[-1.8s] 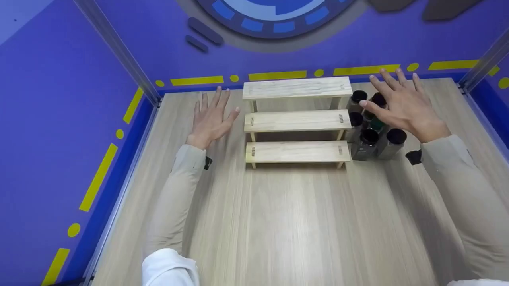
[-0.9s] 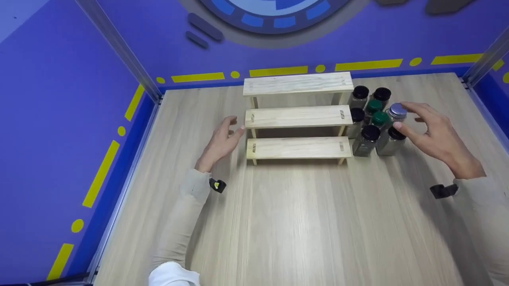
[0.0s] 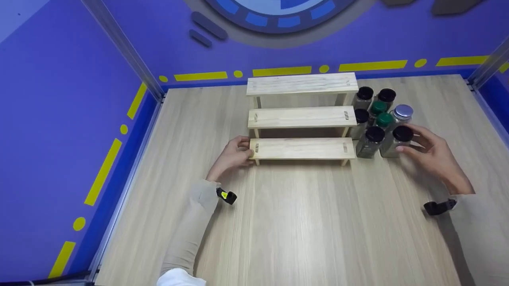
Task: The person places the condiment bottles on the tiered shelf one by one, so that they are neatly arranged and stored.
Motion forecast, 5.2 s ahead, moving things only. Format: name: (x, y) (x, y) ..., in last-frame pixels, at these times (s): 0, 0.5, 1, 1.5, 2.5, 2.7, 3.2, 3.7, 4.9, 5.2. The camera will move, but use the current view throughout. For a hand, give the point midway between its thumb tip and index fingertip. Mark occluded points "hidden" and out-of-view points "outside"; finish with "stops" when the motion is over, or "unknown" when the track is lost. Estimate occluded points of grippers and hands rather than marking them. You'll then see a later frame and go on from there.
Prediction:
black-capped jar of tan spice: (396, 141) (396, 141) (403, 132) (413, 103) (335, 62) (323, 60) (291, 56) (271, 63) (264, 71) (264, 70)
right hand: (402, 141) (399, 143) (408, 133) (418, 105) (338, 61) (325, 59) (292, 54) (272, 61) (266, 68) (270, 64)

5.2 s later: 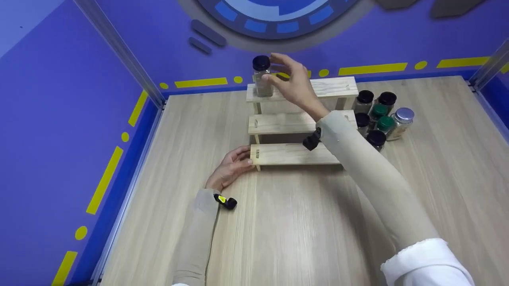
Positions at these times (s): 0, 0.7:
right hand: (269, 70) (320, 80)

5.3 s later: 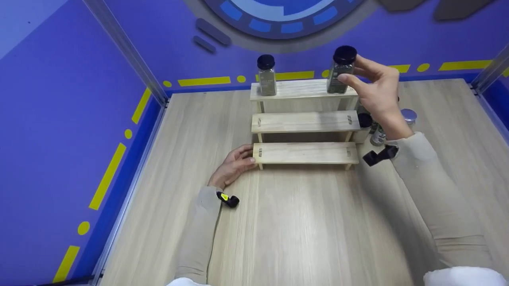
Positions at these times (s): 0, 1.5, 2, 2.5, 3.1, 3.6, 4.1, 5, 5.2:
black-capped jar of dark green herbs: (341, 70) (291, 72) stops
right hand: (346, 70) (295, 69) (296, 71) (301, 67) (348, 68) (394, 83) (411, 107) (401, 127) (400, 129)

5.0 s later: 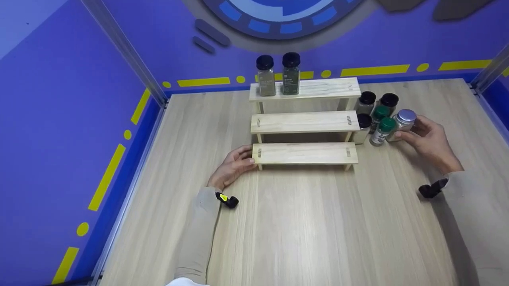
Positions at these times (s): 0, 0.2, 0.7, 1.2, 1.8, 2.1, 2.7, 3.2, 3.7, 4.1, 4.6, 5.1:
silver-capped spice jar: (402, 126) (401, 126) (403, 125) (412, 115) (418, 96) (407, 83) (378, 65) (350, 62) (332, 65) (323, 69) stops
right hand: (401, 128) (400, 129) (402, 127) (413, 119) (420, 100) (411, 86) (379, 68) (353, 65) (334, 67) (325, 71) stops

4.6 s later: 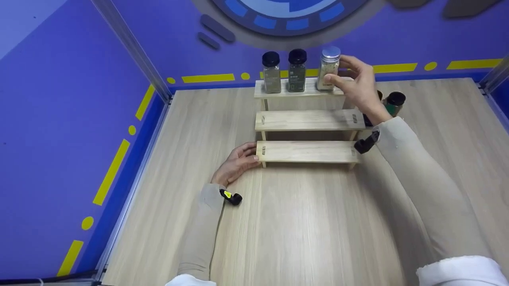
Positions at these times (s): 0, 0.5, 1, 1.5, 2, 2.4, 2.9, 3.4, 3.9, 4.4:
green-capped bottle with white label: (388, 131) (388, 131) (388, 131) (388, 131) (388, 131) (388, 131) (388, 131) (395, 123) (411, 103) (406, 76)
right hand: (330, 71) (331, 70) (370, 71) (392, 92) (397, 114) (394, 130) (388, 137) (395, 131) (410, 110) (404, 84)

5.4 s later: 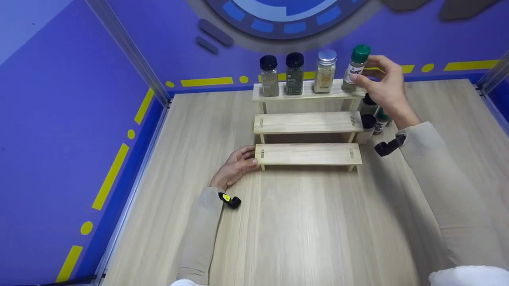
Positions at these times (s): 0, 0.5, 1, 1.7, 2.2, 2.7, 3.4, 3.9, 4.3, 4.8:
black-capped jar of white powder: (366, 129) (366, 129) (366, 129) (366, 129) (366, 129) (365, 128) (368, 128) (377, 125) (384, 115) (363, 102)
right hand: (357, 72) (349, 76) (353, 74) (378, 90) (374, 117) (370, 128) (371, 129) (383, 123) (391, 113) (370, 99)

